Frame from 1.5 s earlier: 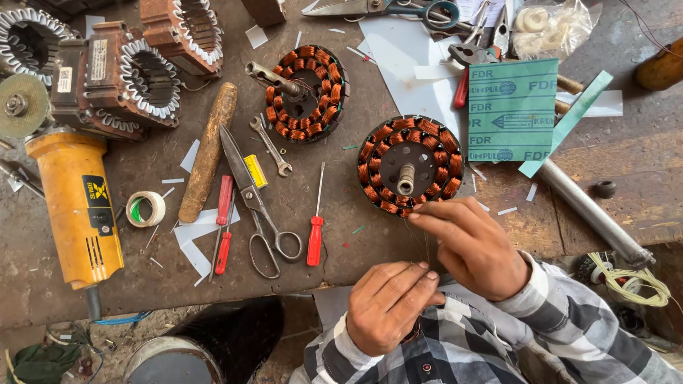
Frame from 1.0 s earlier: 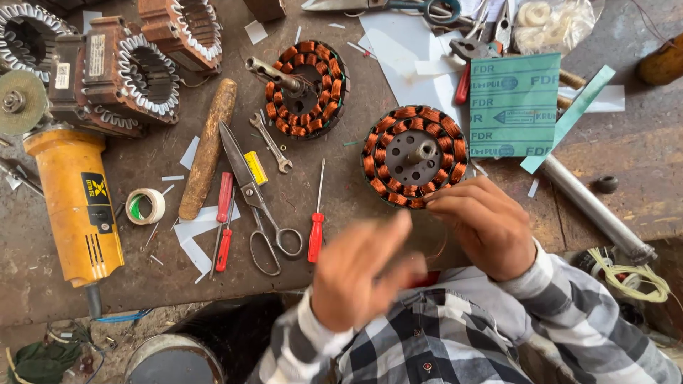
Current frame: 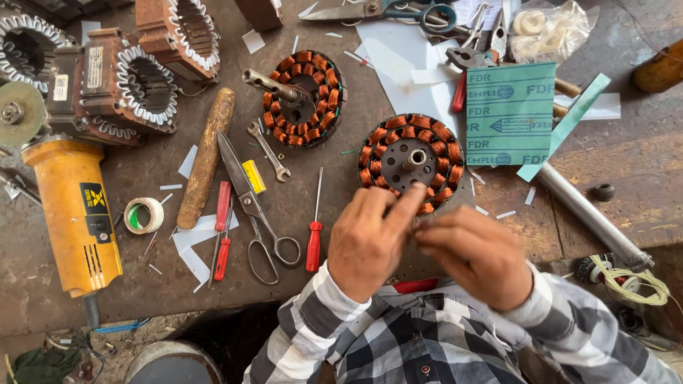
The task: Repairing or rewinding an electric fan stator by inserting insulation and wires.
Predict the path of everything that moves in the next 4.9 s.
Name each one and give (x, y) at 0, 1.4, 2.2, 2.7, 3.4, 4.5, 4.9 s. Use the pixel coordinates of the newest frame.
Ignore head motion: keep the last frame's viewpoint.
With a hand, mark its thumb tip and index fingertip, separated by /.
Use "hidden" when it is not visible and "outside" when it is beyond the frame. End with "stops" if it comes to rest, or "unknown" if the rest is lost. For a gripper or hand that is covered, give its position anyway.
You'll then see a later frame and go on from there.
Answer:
large steel scissors: (252, 206) (268, 305) (461, 307) (474, 299) (476, 302) (486, 289) (491, 282)
green insulation paper sheet: (510, 114) (627, 211) (562, 194) (536, 196) (540, 199) (523, 220) (529, 226)
left hand: (409, 220)/(417, 184) (312, 337)/(285, 324) (468, 365)/(441, 286) (470, 347)/(453, 281) (466, 345)/(456, 282) (478, 333)/(467, 272) (486, 323)/(474, 273)
right hand: (425, 245)/(423, 235) (574, 240)/(599, 208) (542, 243)/(571, 208) (522, 239)/(540, 206) (523, 244)/(545, 212) (508, 266)/(529, 238) (504, 266)/(525, 240)

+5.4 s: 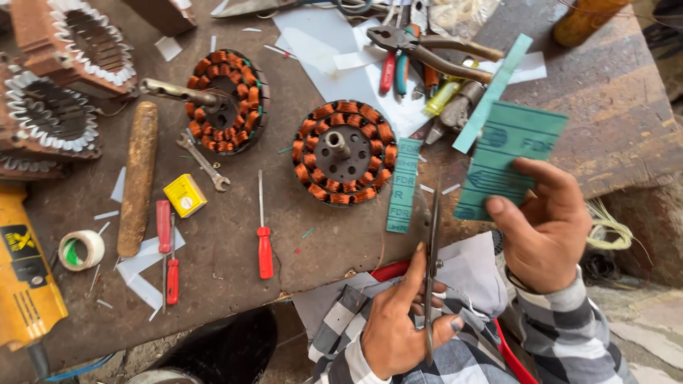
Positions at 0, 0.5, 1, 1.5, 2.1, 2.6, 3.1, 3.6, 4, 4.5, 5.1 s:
copper-wound fan stator with shaft: (344, 153) (344, 153) (344, 153) (344, 153) (344, 153) (344, 153) (344, 153) (344, 153) (344, 153) (344, 153) (338, 68)
large steel scissors: (431, 272) (445, 268) (443, 271) (442, 265) (448, 254) (447, 248) (434, 300) (234, 311) (213, 276) (220, 272) (220, 272)
green insulation paper sheet: (510, 158) (482, 163) (477, 166) (467, 181) (466, 196) (475, 185) (487, 146) (453, 194) stops
green insulation paper strips: (402, 186) (402, 186) (402, 186) (402, 186) (402, 186) (402, 186) (402, 186) (400, 183) (510, 203) (508, 242) (512, 236)
left hand: (456, 322)/(419, 242) (450, 316)/(433, 250) (444, 312)/(430, 249) (446, 307)/(428, 244) (452, 299)/(436, 252) (443, 291)/(436, 258) (425, 347)/(420, 301) (279, 332)/(212, 311) (237, 320)/(190, 297) (318, 243)/(277, 187) (317, 74)/(292, 38)
right hand: (494, 198)/(516, 161) (481, 199)/(494, 161) (475, 204)/(488, 164) (462, 220)/(475, 182) (464, 213)/(475, 182) (458, 213)/(467, 183) (468, 158)/(488, 144) (396, 188)/(422, 170) (507, 196)/(510, 171) (522, 220)/(487, 232) (521, 215)/(482, 222)

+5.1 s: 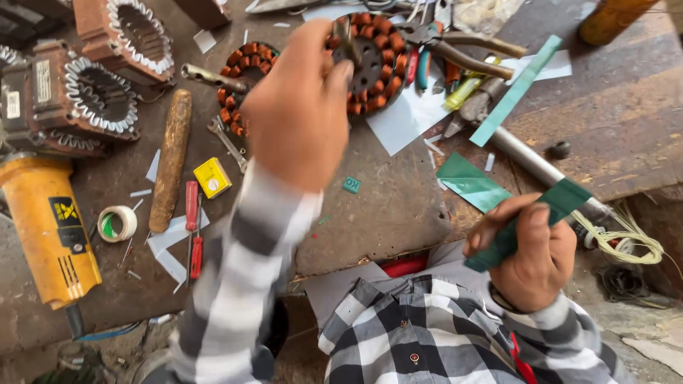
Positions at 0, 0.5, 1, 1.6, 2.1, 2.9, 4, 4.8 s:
large steel scissors: (239, 252) (239, 252) (239, 252) (239, 252) (239, 252) (361, 310) (347, 296) (392, 275)
green insulation paper strips: (525, 226) (442, 239) (420, 236) (425, 238) (423, 239) (403, 206) (404, 237) (397, 208)
left hand: (347, 63)/(327, 27) (382, 261)/(383, 251) (367, 258)/(358, 243) (376, 259)/(367, 243) (320, 284)/(312, 278) (394, 340)/(340, 290) (379, 310)/(325, 269) (411, 316)/(372, 264)
right hand: (536, 212)/(496, 219) (462, 234)/(436, 234) (402, 248)/(409, 224) (407, 242)/(407, 227) (409, 245)/(409, 230) (396, 208)/(397, 192) (385, 243)/(384, 228) (397, 208)/(399, 196)

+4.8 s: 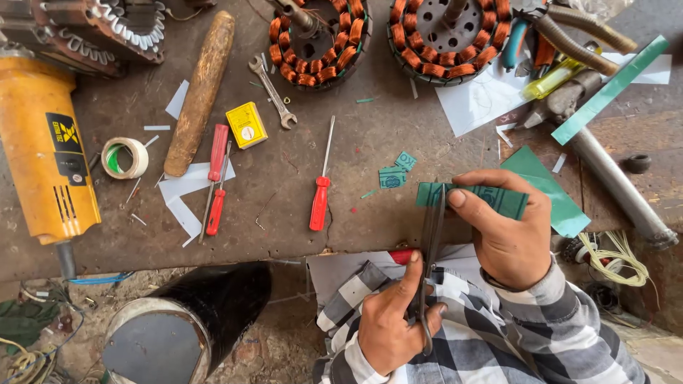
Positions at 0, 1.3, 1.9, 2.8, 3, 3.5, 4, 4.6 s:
large steel scissors: (429, 265) (385, 262) (428, 261) (359, 256) (359, 252) (430, 262) (428, 258) (286, 237)
green insulation paper strips: (473, 198) (457, 224) (458, 195) (430, 260) (420, 262) (449, 194) (445, 191) (542, 136)
left hand: (438, 309)/(413, 250) (419, 293)/(367, 237) (436, 307)/(414, 249) (402, 280)/(341, 239) (397, 272)/(337, 234) (437, 306)/(417, 248) (429, 301)/(412, 243) (330, 273)/(270, 227)
right hand: (458, 196)/(460, 182) (455, 234)/(458, 213) (457, 200)/(461, 183) (424, 264)/(425, 252) (436, 268)/(430, 253) (460, 200)/(462, 183) (455, 197)/(457, 180) (538, 142)/(549, 127)

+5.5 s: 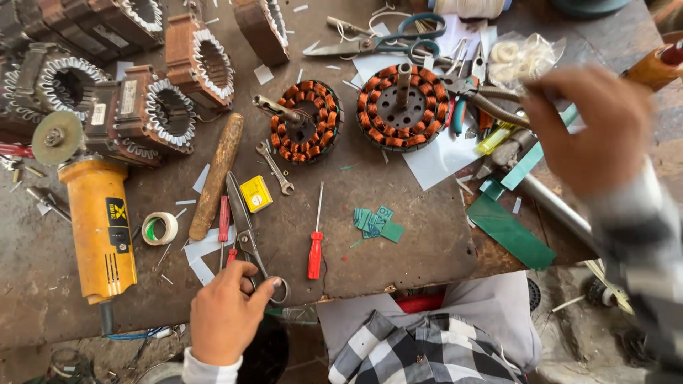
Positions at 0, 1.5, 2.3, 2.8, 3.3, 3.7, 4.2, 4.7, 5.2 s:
bunch of short cream wire sleeves: hidden (433, 16) (433, 18) (432, 6) (418, 36) (403, 70) (374, 133) (297, 211) (288, 201)
white string: (393, 37) (393, 37) (393, 37) (393, 37) (393, 7) (401, 5) (406, 68) (388, 119) (390, 123)
left hand: (276, 282)/(251, 276) (278, 272)/(256, 266) (278, 271)/(256, 266) (277, 270)/(256, 266) (275, 269)/(254, 264) stops
right hand: (529, 94)/(531, 83) (447, 12)/outside (430, 2)/outside (430, 15)/outside (435, 10)/outside (442, 7)/outside (414, 137)/(407, 125) (348, 202)/(338, 185) outside

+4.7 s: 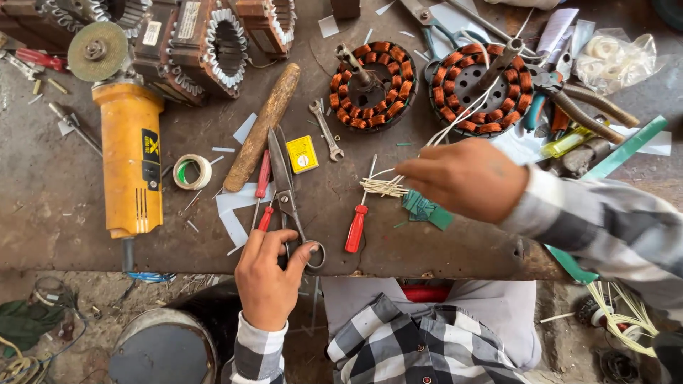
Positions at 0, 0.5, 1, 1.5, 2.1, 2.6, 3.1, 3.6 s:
bunch of short cream wire sleeves: (384, 187) (415, 170) stops
white string: (461, 115) (455, 121) (455, 121) (455, 121) (455, 121) (459, 119) (479, 76) hidden
pale lilac paper packet: (556, 34) (556, 34) (572, 46) (553, 49) (567, 31) stops
left hand: (313, 246)/(292, 239) (311, 244)/(291, 235) (311, 247)/(291, 237) (312, 246)/(290, 237) (309, 246)/(289, 236) (311, 247)/(291, 238) (312, 247)/(290, 238) (402, 181)/(392, 158)
right hand: (410, 190)/(402, 172) (591, 6)/(598, 0) (590, 33)/(594, 20) (547, 28)/(578, 26) (554, 136)/(561, 119) (432, 163)/(426, 155) (559, 33)/(552, 24) (578, 35)/(562, 39)

